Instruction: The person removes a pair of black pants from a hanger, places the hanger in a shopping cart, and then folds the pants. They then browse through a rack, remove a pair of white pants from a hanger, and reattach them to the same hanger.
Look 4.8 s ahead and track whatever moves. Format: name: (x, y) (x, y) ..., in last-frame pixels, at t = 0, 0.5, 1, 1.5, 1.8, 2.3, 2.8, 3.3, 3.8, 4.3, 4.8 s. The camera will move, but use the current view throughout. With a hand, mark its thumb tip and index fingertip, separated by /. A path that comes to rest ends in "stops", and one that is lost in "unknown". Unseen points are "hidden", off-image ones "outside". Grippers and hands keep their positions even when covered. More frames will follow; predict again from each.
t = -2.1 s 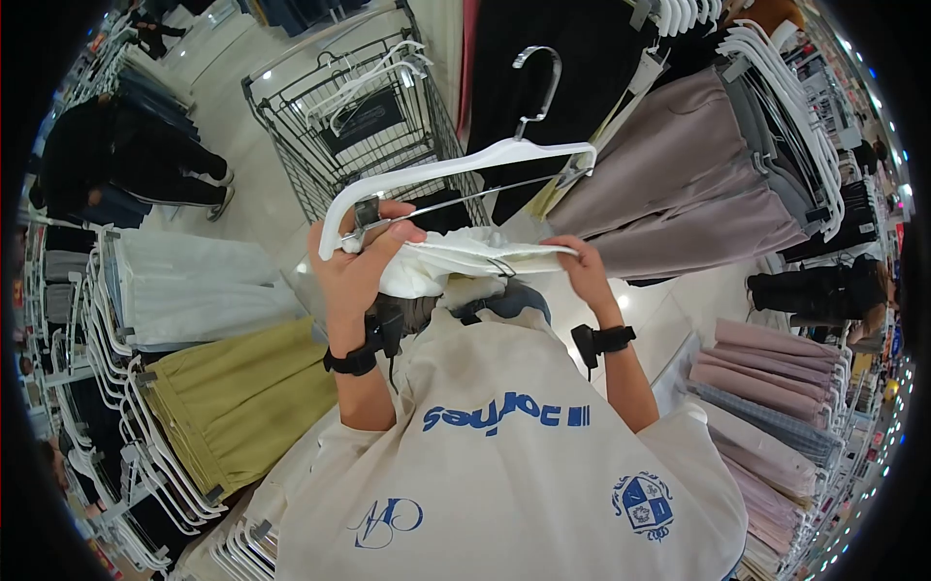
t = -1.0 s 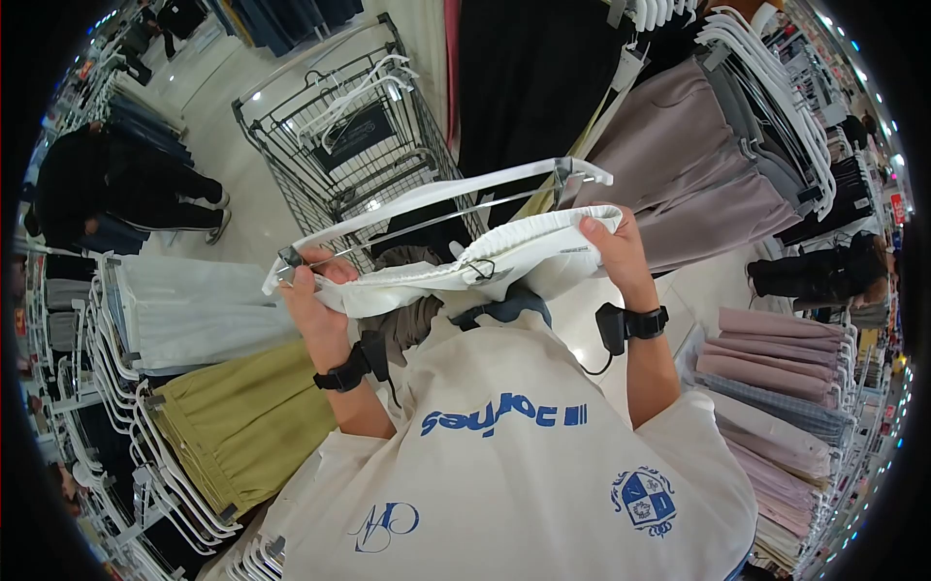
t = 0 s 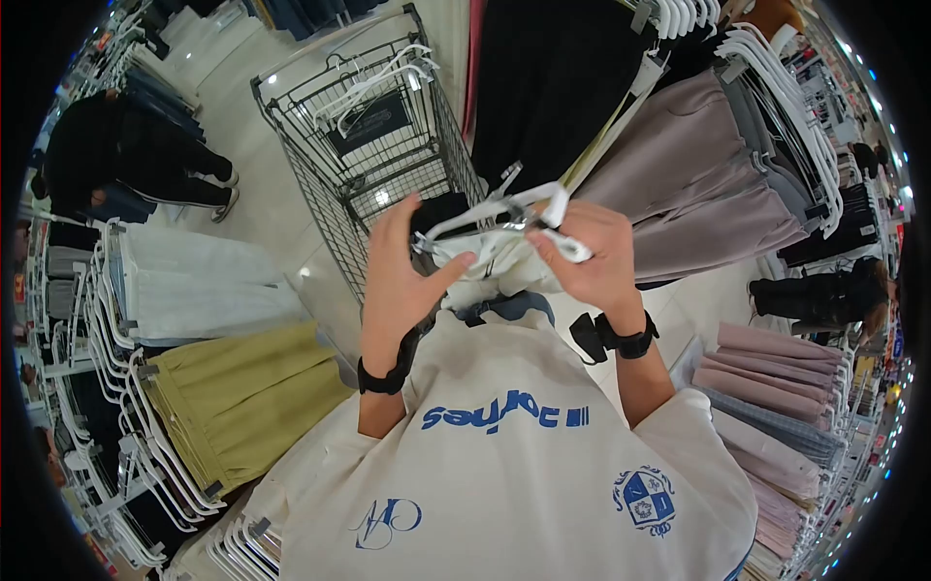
white pants: (499, 266) (513, 287) (521, 287) (522, 290) (524, 290) (528, 289) (531, 283) (533, 282) (527, 290) (537, 292) (539, 291)
white clip hanger: (495, 208) (528, 240) (521, 238) (530, 248) (528, 248) (534, 246) (533, 234) (535, 231) (523, 241) (537, 242) (536, 244)
left hand: (463, 258)/(417, 200) (510, 269)/(512, 236) (504, 265)/(506, 237) (514, 277)/(513, 252) (510, 276)/(511, 254) (517, 273)/(518, 251) (516, 264)/(516, 245) (520, 260)/(519, 246) (503, 261)/(508, 251) (523, 268)/(525, 251) (520, 270)/(523, 255)
right hand: (536, 238)/(550, 234) (528, 278)/(537, 263) (538, 274)/(552, 271) (536, 280)/(554, 277) (540, 269)/(558, 271) (536, 267)/(552, 268) (539, 248)/(556, 254) (559, 248)/(566, 241) (540, 282)/(546, 257) (560, 281)/(568, 267) (558, 278)/(564, 264)

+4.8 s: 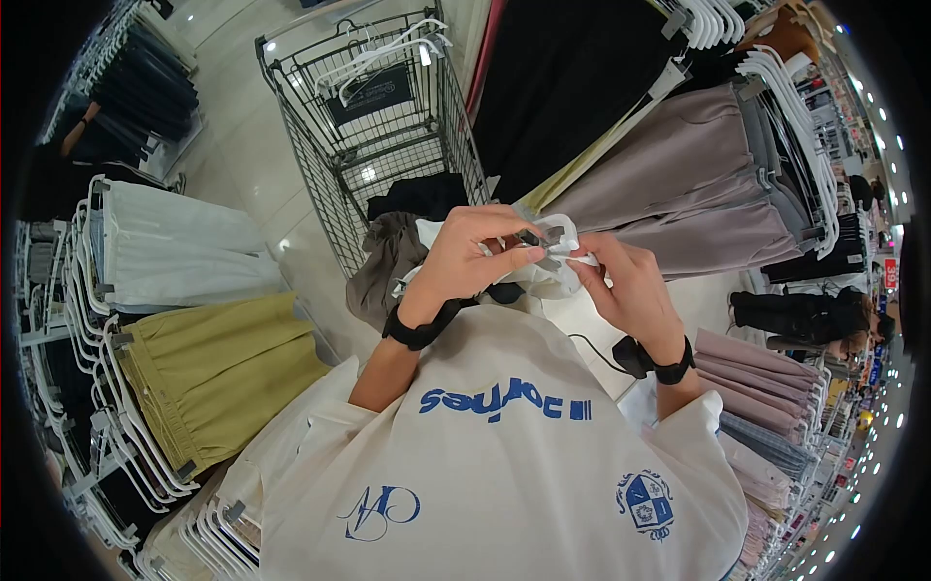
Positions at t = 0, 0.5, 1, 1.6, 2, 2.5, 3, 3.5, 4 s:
white pants: (550, 277) (561, 285) (479, 240) (691, 265) (753, 242) (759, 232) (744, 225) stops
white clip hanger: (554, 229) (555, 247) (549, 210) (788, 188) (858, 200) (850, 189) (829, 183) stops
left hand: (537, 254)/(540, 239) (556, 273)/(557, 252) (618, 281)/(626, 256) (716, 252)/(743, 228) (695, 175)/(711, 147) (662, 227)/(665, 201) (509, 281)/(493, 226) (507, 278)/(498, 251) (532, 283)/(517, 254)
right hand: (574, 266)/(581, 252) (599, 261)/(601, 247) (632, 245)/(623, 251) (804, 291)/(796, 283) (858, 323)/(847, 309) (857, 280)/(847, 268) (839, 261)/(832, 253) (878, 338)/(884, 317) unknown

